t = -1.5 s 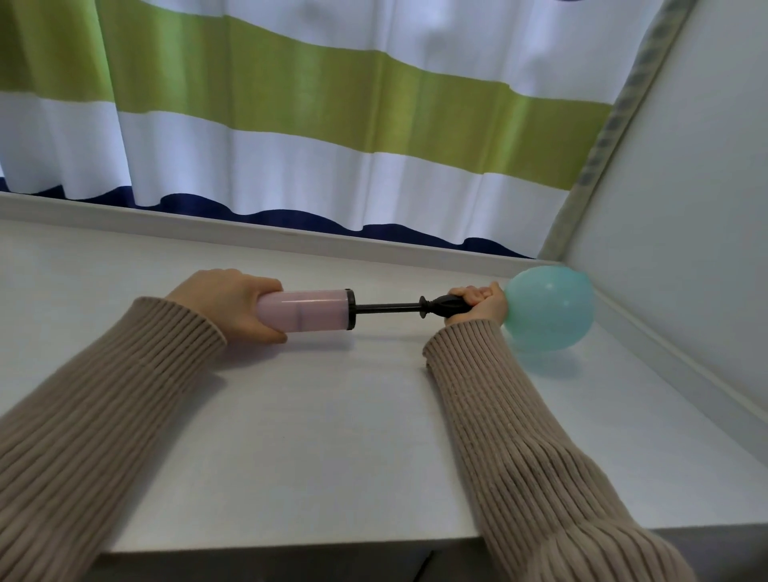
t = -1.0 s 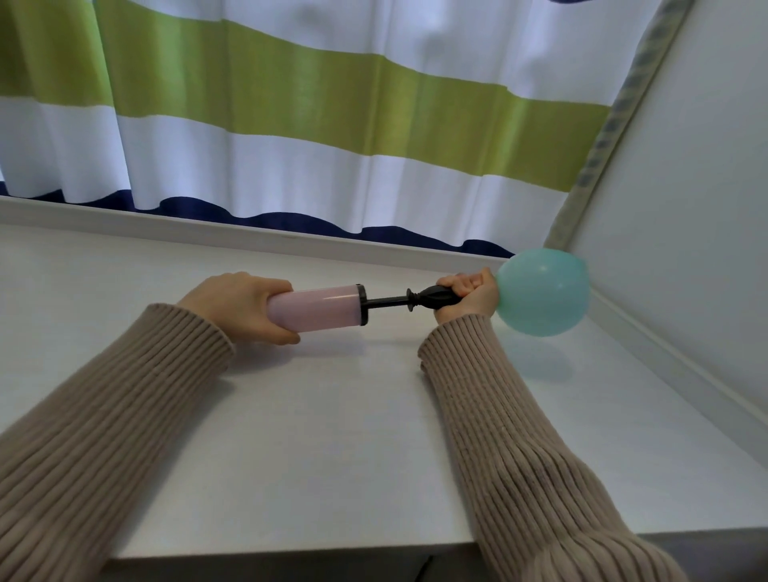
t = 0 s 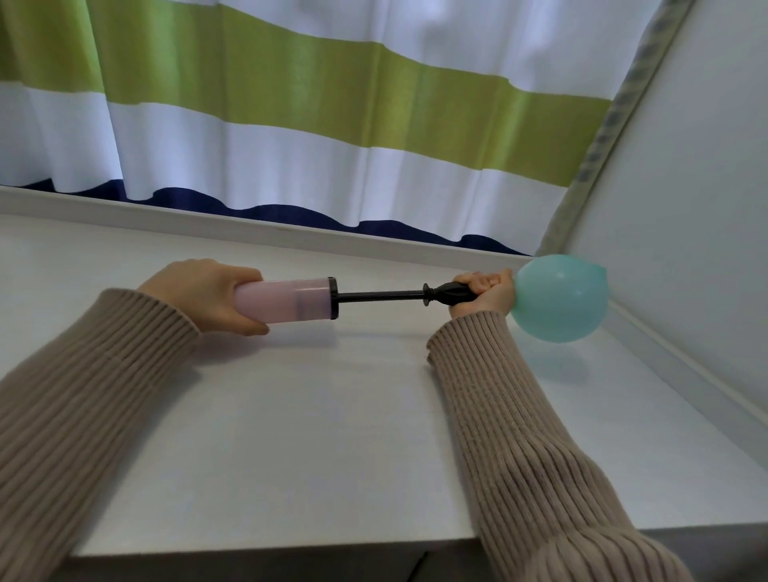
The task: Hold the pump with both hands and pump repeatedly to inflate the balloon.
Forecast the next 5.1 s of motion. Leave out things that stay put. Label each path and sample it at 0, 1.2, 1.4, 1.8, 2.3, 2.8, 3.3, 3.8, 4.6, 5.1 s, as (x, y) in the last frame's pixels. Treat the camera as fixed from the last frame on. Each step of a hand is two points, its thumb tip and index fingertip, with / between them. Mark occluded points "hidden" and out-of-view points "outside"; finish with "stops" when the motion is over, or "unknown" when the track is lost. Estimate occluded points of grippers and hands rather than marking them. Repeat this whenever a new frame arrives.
pink hand pump with black nozzle: (308, 300) (332, 305) (301, 301) (363, 304) (357, 301) (313, 298) (311, 301) (363, 304) (326, 304) (370, 303)
light teal balloon: (559, 298) (543, 299) (555, 302) (530, 291) (528, 292) (548, 299) (546, 296) (529, 291) (552, 297) (533, 294)
left hand: (264, 329)/(257, 303) (286, 333)/(279, 307) (256, 329)/(247, 303) (318, 333)/(308, 309) (314, 331)/(303, 305) (269, 327)/(259, 302) (267, 331)/(258, 304) (320, 333)/(311, 308) (281, 333)/(269, 311) (331, 331)/(318, 306)
right hand: (503, 266)/(496, 285) (481, 271)/(480, 289) (492, 274)/(491, 291) (464, 266)/(465, 286) (463, 268)/(462, 285) (481, 270)/(481, 288) (475, 269)/(476, 286) (458, 267)/(462, 285) (483, 270)/(483, 288) (461, 267)/(463, 284)

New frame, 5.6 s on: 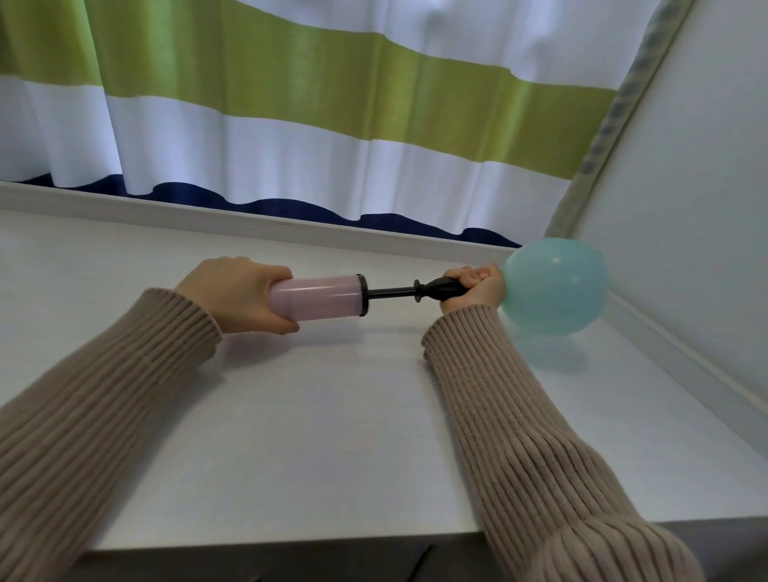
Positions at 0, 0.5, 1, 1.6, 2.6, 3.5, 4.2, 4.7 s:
pink hand pump with black nozzle: (338, 296) (313, 295) (354, 297) (362, 297) (314, 295) (355, 297) (343, 296) (317, 295)
light teal balloon: (554, 287) (560, 293) (542, 283) (530, 284) (550, 292) (535, 284) (543, 284) (562, 291)
left hand: (296, 326)/(285, 299) (266, 325)/(259, 298) (309, 329)/(301, 303) (319, 328)/(308, 302) (269, 323)/(261, 299) (313, 328)/(301, 304) (302, 328)/(288, 305) (277, 326)/(264, 303)
right hand: (481, 262)/(484, 278) (484, 266)/(487, 283) (466, 263)/(470, 278) (458, 262)/(460, 278) (466, 274)/(477, 283) (449, 271)/(461, 279) (456, 269)/(467, 278) (472, 270)/(484, 281)

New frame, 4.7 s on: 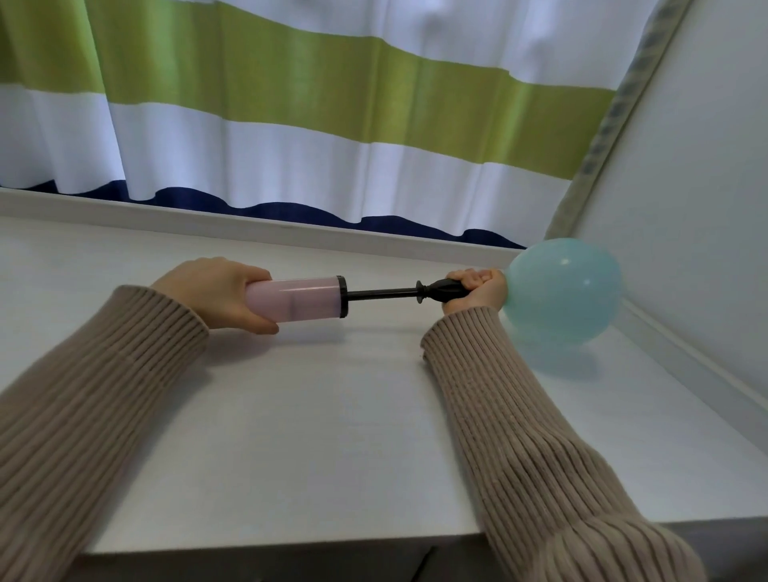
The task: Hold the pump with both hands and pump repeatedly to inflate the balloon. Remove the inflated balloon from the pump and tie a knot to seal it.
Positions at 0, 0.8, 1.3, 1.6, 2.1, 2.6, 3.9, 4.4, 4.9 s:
pink hand pump with black nozzle: (318, 298) (364, 298) (327, 295) (353, 297) (323, 296) (286, 312) (236, 322) (218, 304) (218, 304)
light teal balloon: (563, 292) (537, 284) (565, 294) (546, 285) (560, 292) (501, 277) (472, 230) (380, 224) (336, 242)
left hand: (278, 329)/(266, 306) (319, 330)/(309, 305) (285, 325)/(275, 301) (311, 328)/(301, 302) (280, 325)/(271, 297) (387, 326)/(375, 278) (340, 274)/(333, 258) (366, 296)/(412, 265) (355, 288)/(377, 281)
right hand: (472, 272)/(484, 282) (448, 270)/(460, 280) (472, 272)/(484, 283) (453, 271)/(466, 280) (468, 275)/(480, 286) (425, 265)/(430, 278) (414, 265)/(420, 285) unknown

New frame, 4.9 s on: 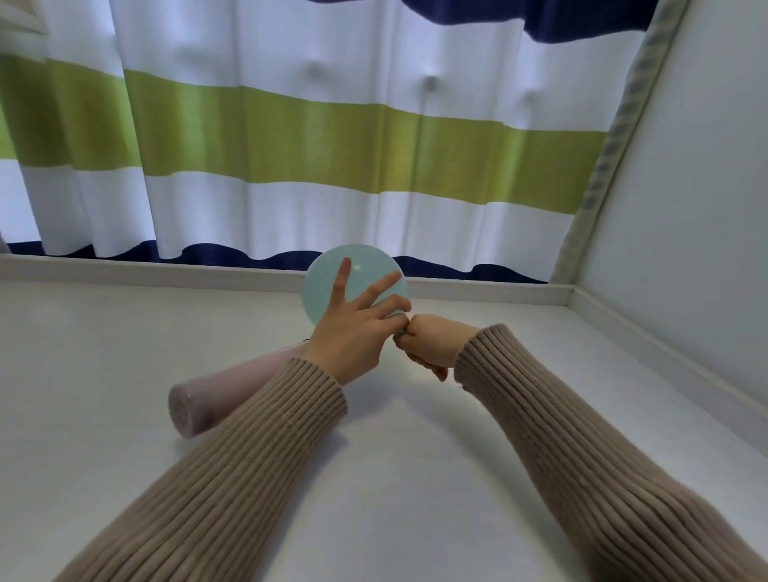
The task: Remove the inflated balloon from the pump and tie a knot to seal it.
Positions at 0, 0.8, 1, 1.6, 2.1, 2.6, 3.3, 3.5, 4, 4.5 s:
pink hand pump with black nozzle: (246, 380) (246, 380) (246, 380) (217, 390) (320, 373) (358, 423) stops
light teal balloon: (354, 293) (361, 291) (331, 280) (222, 269) (225, 277) (277, 328) (260, 345) (243, 362) (244, 362) (231, 383)
left hand: (374, 335)/(394, 328) (402, 316)/(413, 322) (368, 300)/(383, 298) (264, 261)/(279, 257) (252, 254)/(269, 251) (317, 281)/(327, 280) (336, 294)/(336, 316) (326, 321)/(327, 330) (325, 310)/(314, 327) (305, 321)/(320, 323)
right hand: (402, 336)/(414, 358) (424, 327)/(439, 355) (357, 374)/(374, 390) (216, 365)/(233, 352) (323, 330)/(339, 318) (365, 275)/(363, 289) (353, 300)/(348, 307) (362, 302)/(374, 322) (335, 292)/(348, 301) (342, 280)/(354, 280)

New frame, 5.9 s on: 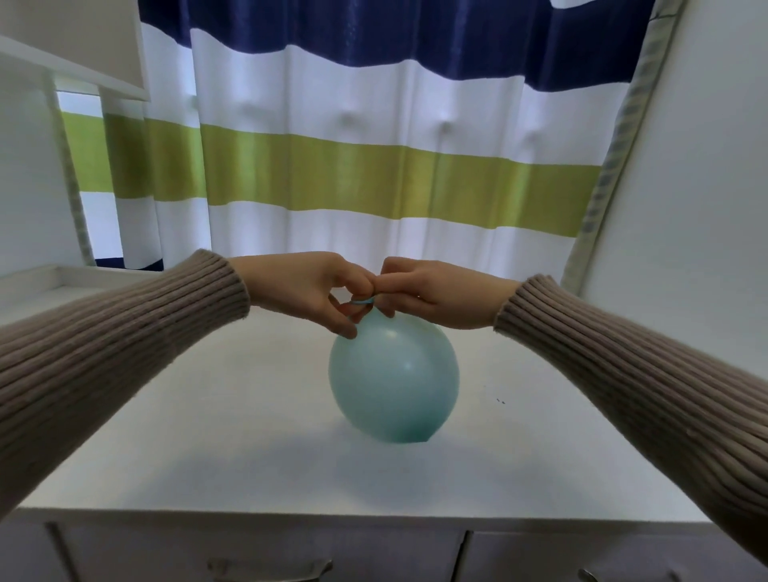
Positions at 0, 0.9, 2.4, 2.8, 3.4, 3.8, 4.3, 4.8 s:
light teal balloon: (394, 376) (397, 323) (420, 371) (450, 261) (375, 245) (366, 249) (397, 252) (362, 257)
left hand: (354, 333)/(345, 323) (366, 309)/(363, 306) (364, 312)/(388, 293) (403, 342)/(413, 328) (359, 284)/(369, 278) (378, 286)/(386, 286) (394, 307)/(396, 316) (372, 352)/(401, 320)
right hand: (378, 296)/(378, 311) (376, 294)/(385, 313) (396, 285)/(399, 307) (412, 311)/(410, 317) (378, 312)/(383, 328) (388, 296)/(394, 307) (401, 310)/(409, 329) (393, 305)/(394, 324)

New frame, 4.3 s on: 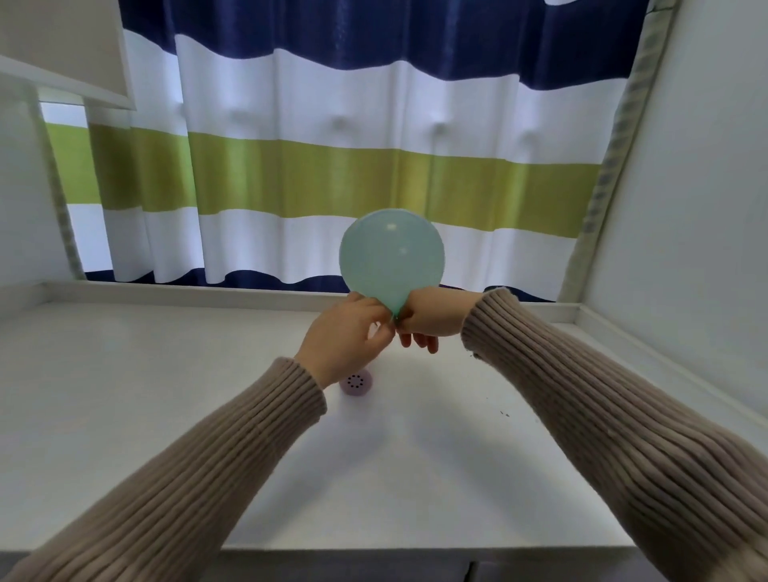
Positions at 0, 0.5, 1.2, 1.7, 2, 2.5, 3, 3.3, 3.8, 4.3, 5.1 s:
pink hand pump with black nozzle: (358, 376) (358, 376) (358, 376) (358, 376) (358, 376) (358, 376) (358, 376) (358, 376) (358, 376) (358, 376) (383, 349)
light teal balloon: (391, 260) (354, 267) (335, 273) (361, 270) (325, 263) (312, 296) (319, 304) (355, 295) (380, 291) (399, 290) (336, 318)
left hand: (389, 319)/(392, 328) (367, 367)/(397, 332) (364, 342)/(381, 310) (387, 358)/(402, 317) (376, 343)/(384, 305) (373, 334)/(384, 307) (395, 349)/(403, 322) (390, 357)/(399, 333) (386, 339)/(389, 335) (375, 325)/(372, 317) (316, 354)/(294, 304)
right hand: (397, 322)/(405, 342) (389, 316)/(390, 337) (376, 309)/(378, 333) (391, 329)/(393, 344) (377, 310)/(381, 320) (376, 326)/(371, 317) (382, 340)/(384, 342) (391, 349)/(397, 351) (391, 342)/(402, 347) (400, 334)/(394, 331) (379, 349)/(390, 318)

